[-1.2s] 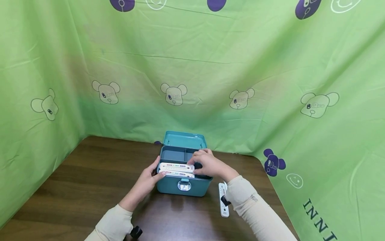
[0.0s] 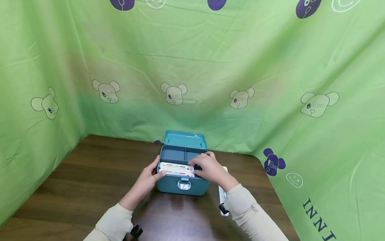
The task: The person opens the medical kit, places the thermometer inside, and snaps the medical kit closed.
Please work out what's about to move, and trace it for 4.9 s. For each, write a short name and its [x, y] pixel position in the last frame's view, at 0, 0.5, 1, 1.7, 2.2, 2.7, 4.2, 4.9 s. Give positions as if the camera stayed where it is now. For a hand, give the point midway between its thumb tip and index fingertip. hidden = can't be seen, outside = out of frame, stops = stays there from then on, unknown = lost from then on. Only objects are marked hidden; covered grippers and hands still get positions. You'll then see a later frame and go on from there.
thermometer in white case: [225, 170] [225, 170] [225, 170] [225, 170] [225, 170] [232, 180] [225, 168] [227, 157]
right hand: [201, 168] [206, 167] [226, 166] [243, 178] [243, 184] [241, 189] [247, 180] [250, 168]

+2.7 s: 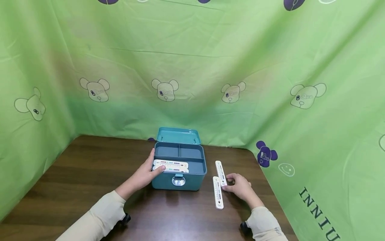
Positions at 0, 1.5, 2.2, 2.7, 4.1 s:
thermometer in white case: [221, 173] [216, 163] [218, 151] [214, 151] [184, 159]
right hand: [235, 182] [241, 173] [243, 162] [243, 160] [217, 164]

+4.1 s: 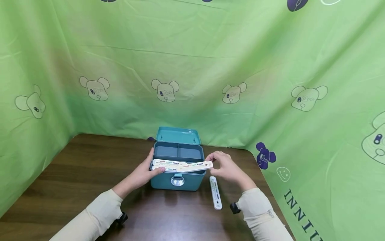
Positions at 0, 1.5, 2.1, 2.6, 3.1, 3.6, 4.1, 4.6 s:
thermometer in white case: [196, 167] [181, 170] [178, 169] [176, 169] [172, 170] [170, 170] stops
right hand: [218, 166] [205, 170] [202, 169] [200, 170] [197, 171] [195, 171] [196, 171] [202, 163]

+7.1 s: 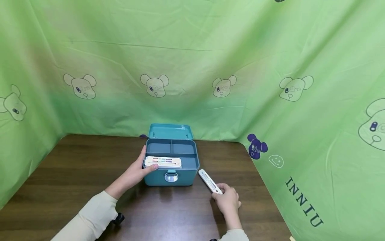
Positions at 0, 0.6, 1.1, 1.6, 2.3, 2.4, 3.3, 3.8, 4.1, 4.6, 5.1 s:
thermometer in white case: [211, 183] [219, 167] [214, 161] [205, 158] [197, 157] [196, 157] [187, 157] [181, 157] [180, 157] [172, 158] [165, 158]
right hand: [226, 190] [235, 175] [232, 167] [224, 162] [217, 157] [216, 157] [208, 156] [202, 157] [200, 157] [194, 158] [188, 158]

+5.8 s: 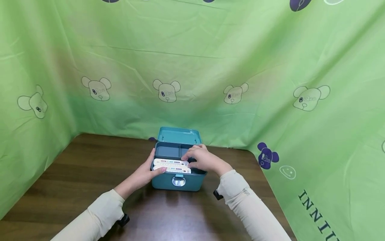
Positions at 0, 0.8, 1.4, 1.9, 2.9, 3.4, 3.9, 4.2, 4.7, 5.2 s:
right hand: [195, 163] [198, 161] [210, 152] [214, 147] [215, 147] [214, 146] [215, 144] [215, 144] [215, 144] [218, 142]

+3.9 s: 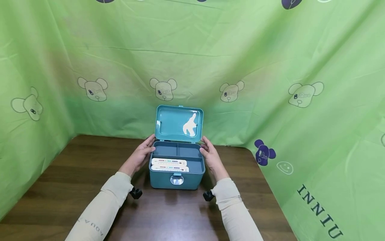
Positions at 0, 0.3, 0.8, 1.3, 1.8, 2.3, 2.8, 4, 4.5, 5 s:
left hand: [165, 141] [165, 140] [165, 139] [163, 134] [164, 136] [162, 140] [164, 143] [165, 156] [165, 159] [165, 161]
right hand: [212, 142] [212, 142] [212, 142] [215, 139] [216, 140] [216, 145] [215, 149] [213, 161] [212, 164] [212, 165]

